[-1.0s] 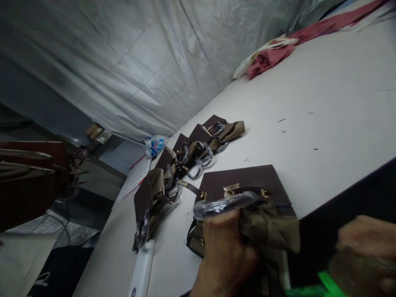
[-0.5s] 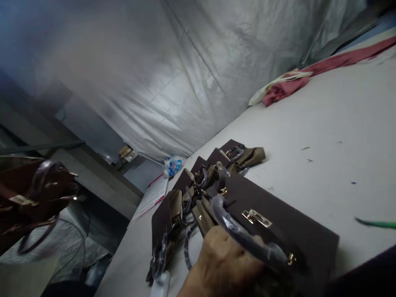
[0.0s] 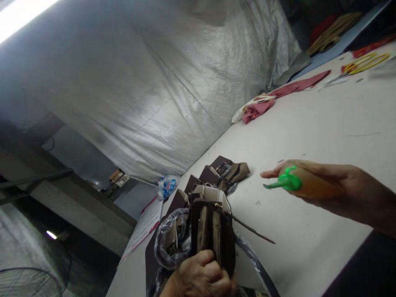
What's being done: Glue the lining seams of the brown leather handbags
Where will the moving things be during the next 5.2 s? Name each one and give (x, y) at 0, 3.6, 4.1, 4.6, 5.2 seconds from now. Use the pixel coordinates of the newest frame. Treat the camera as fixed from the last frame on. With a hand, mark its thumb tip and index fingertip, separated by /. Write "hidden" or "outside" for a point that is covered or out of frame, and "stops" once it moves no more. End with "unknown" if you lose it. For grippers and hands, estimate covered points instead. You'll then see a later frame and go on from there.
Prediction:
brown leather handbag: (209, 235) (215, 228) (237, 238) (274, 272) (270, 267)
glue bottle with green nozzle: (309, 183) hidden (358, 218) (364, 205) (314, 190)
left hand: (236, 283)/(228, 279) (199, 211)/(199, 211) (229, 194)/(223, 197) (252, 219)/(251, 218) (255, 219)/(249, 220)

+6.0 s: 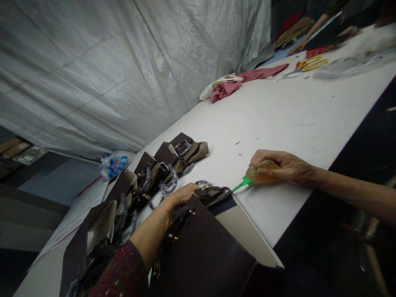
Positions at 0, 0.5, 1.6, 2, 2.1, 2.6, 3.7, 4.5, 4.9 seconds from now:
brown leather handbag: (209, 246) (209, 246) (206, 247) (207, 249) (207, 250) (205, 251) (196, 230) (197, 255) (202, 266)
glue bottle with green nozzle: (263, 173) (265, 176) (279, 189) (291, 199) (293, 201) (309, 212) (299, 215) (301, 217) (302, 219)
left hand: (204, 201)/(199, 201) (203, 201)/(198, 201) (205, 201)/(201, 201) (204, 201)/(198, 202) (204, 201)/(198, 202) (204, 201)/(199, 201) (174, 181)/(173, 185) (179, 201)/(182, 201) (185, 204)/(186, 207)
right hand: (259, 173)/(257, 171) (261, 175)/(257, 174) (280, 190)/(276, 190) (287, 197)/(282, 197) (290, 198)/(285, 197) (308, 212)/(301, 208) (300, 223)/(292, 218) unknown

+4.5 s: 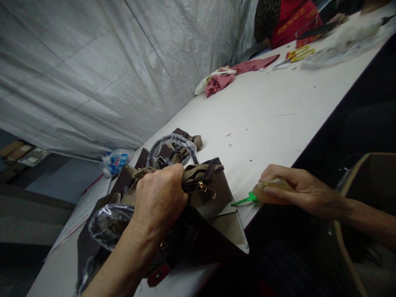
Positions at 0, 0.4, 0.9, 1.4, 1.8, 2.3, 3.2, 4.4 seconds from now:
brown leather handbag: (189, 223) (192, 229) (194, 232) (197, 235) (197, 236) (197, 238) (196, 230) (180, 233)
glue bottle with green nozzle: (272, 190) (273, 191) (277, 191) (282, 195) (284, 203) (286, 207) (300, 230) (293, 228)
left hand: (173, 184)/(176, 184) (178, 185)/(179, 188) (180, 189)/(181, 192) (180, 191)/(183, 195) (180, 194)/(183, 197) (180, 197)/(184, 201) (179, 200)/(180, 212) (153, 224)/(153, 243)

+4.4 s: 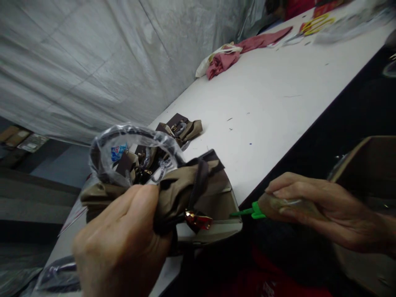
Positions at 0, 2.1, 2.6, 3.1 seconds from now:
brown leather handbag: (179, 210) hidden hidden (198, 208)
glue bottle with green nozzle: (285, 207) (268, 178) (271, 191) (274, 206)
right hand: (282, 208)/(274, 205) (261, 172)/(262, 176) (264, 186)/(263, 186) (266, 198)/(265, 200)

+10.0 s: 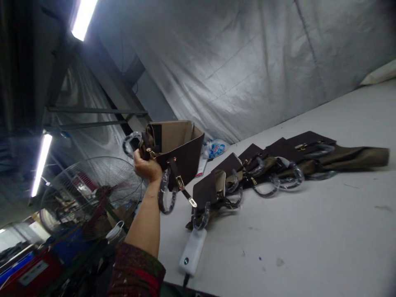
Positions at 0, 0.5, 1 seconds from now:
brown leather handbag: (173, 157) (197, 188) (195, 191)
left hand: (150, 151)/(145, 149) (202, 200)/(199, 191) (212, 212)/(202, 188)

